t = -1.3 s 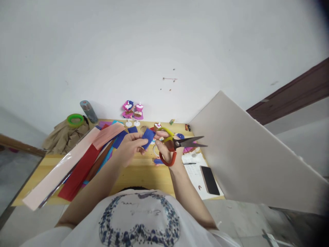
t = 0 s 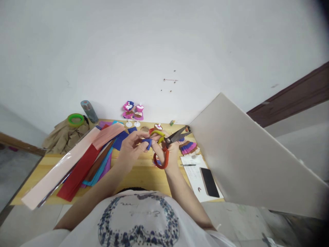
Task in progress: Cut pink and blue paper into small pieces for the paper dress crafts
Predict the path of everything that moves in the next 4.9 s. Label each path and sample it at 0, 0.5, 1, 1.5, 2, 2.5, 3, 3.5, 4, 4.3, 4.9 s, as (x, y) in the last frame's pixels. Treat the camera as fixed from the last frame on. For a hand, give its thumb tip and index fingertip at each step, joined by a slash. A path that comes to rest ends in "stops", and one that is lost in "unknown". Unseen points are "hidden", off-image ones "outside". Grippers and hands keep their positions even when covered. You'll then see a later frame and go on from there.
scissors with red and yellow handles: (166, 143) (165, 140) (164, 138) (165, 138) (166, 137) (167, 137) (163, 139) (162, 141) (150, 142) (145, 148) (146, 146)
small folded blue paper piece: (148, 143) (146, 140) (141, 140) (146, 144) (147, 144) (146, 145) (146, 145) (144, 145) (131, 145) stops
left hand: (149, 143)/(147, 138) (144, 143)/(143, 135) (146, 139)/(142, 140) (149, 146)/(145, 146) (148, 146)/(147, 141) (146, 144)/(146, 140) (140, 143)/(148, 143) (140, 141)/(144, 138) (136, 145)/(135, 144) (131, 144)/(131, 144) (135, 145)/(134, 146)
right hand: (149, 141)/(150, 145) (148, 141)/(151, 145) (146, 142)/(147, 143) (147, 142)/(150, 142) (150, 139)/(151, 141) (151, 141)/(150, 141) (148, 143)/(150, 147) (145, 144)/(149, 147) (134, 148)/(142, 151) (135, 156)/(144, 151) (140, 150)/(149, 149)

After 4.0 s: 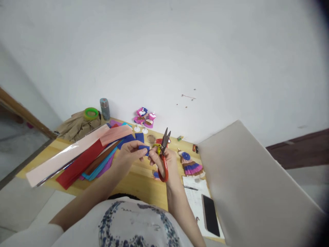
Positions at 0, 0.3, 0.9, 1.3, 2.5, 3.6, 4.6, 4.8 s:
scissors with red and yellow handles: (162, 152) (156, 156) (156, 155) (155, 155) (154, 156) (154, 157) (155, 164) (140, 177)
small folded blue paper piece: (144, 150) (140, 148) (142, 148) (140, 149) (139, 149) (140, 150) (136, 147) (131, 145)
left hand: (149, 151)/(147, 150) (144, 148)/(143, 149) (148, 151)/(146, 152) (147, 152)/(144, 151) (146, 152)/(144, 153) (145, 152)/(144, 154) (141, 145)/(139, 147) (135, 145)/(134, 144)
right hand: (147, 153)/(152, 158) (145, 162)/(153, 158) (149, 157)/(159, 158) (148, 158)/(159, 160) (149, 158)/(159, 162) (149, 158)/(160, 164) (146, 155)/(146, 163) (139, 177)/(140, 175)

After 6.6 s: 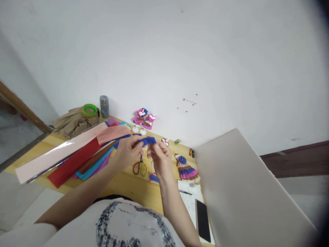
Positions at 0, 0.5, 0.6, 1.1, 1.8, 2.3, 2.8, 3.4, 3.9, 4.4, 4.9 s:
small folded blue paper piece: (148, 141) (151, 143) (149, 144) (146, 144) (146, 145) (147, 147) (148, 146) (150, 146) (148, 148) (151, 153) (153, 149)
left hand: (143, 143)/(147, 142) (150, 141)/(150, 143) (149, 138)/(148, 145) (148, 137)/(145, 144) (150, 149)/(148, 148) (150, 149)/(150, 148) (151, 151)/(147, 151) (151, 153)/(151, 149) (145, 147)/(149, 148) (146, 143)/(149, 152) (155, 151)/(152, 151)
right hand: (155, 144)/(151, 143) (156, 140)/(151, 142) (156, 141)/(151, 141) (153, 146)/(150, 141) (152, 141)/(153, 148) (153, 141)/(153, 148) (152, 146)/(152, 146) (153, 145)/(154, 148) (150, 150)/(153, 145) (158, 156)/(154, 156) (159, 150)/(162, 136)

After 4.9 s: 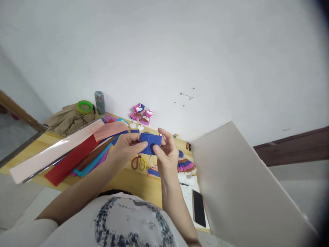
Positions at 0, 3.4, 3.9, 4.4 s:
scissors with red and yellow handles: (139, 161) (166, 148) (164, 150) (163, 147)
right hand: (155, 145)/(158, 131) (152, 146)/(160, 143) (153, 146)/(159, 145) (151, 144)/(157, 142)

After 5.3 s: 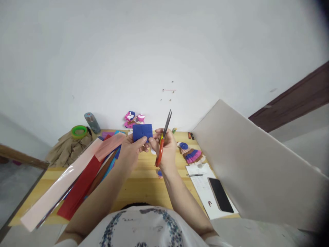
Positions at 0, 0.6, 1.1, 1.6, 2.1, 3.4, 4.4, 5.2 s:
scissors with red and yellow handles: (163, 137) (166, 142) (154, 148) (157, 151) stops
small folded blue paper piece: (142, 132) (146, 120) (143, 123) (145, 125) (147, 127) (146, 126) (144, 126) (143, 126)
left hand: (148, 137)/(146, 139) (153, 124)/(150, 125) (149, 127)/(147, 127) (151, 129)/(149, 129) (152, 130)/(150, 131) (152, 129)/(148, 131) (151, 130)/(148, 131) (149, 130)/(147, 131)
right hand: (147, 139)/(157, 133) (164, 139)/(153, 136) (149, 148)/(143, 149) (148, 148)/(145, 146) (147, 149)/(148, 150) (147, 150)/(146, 148) stops

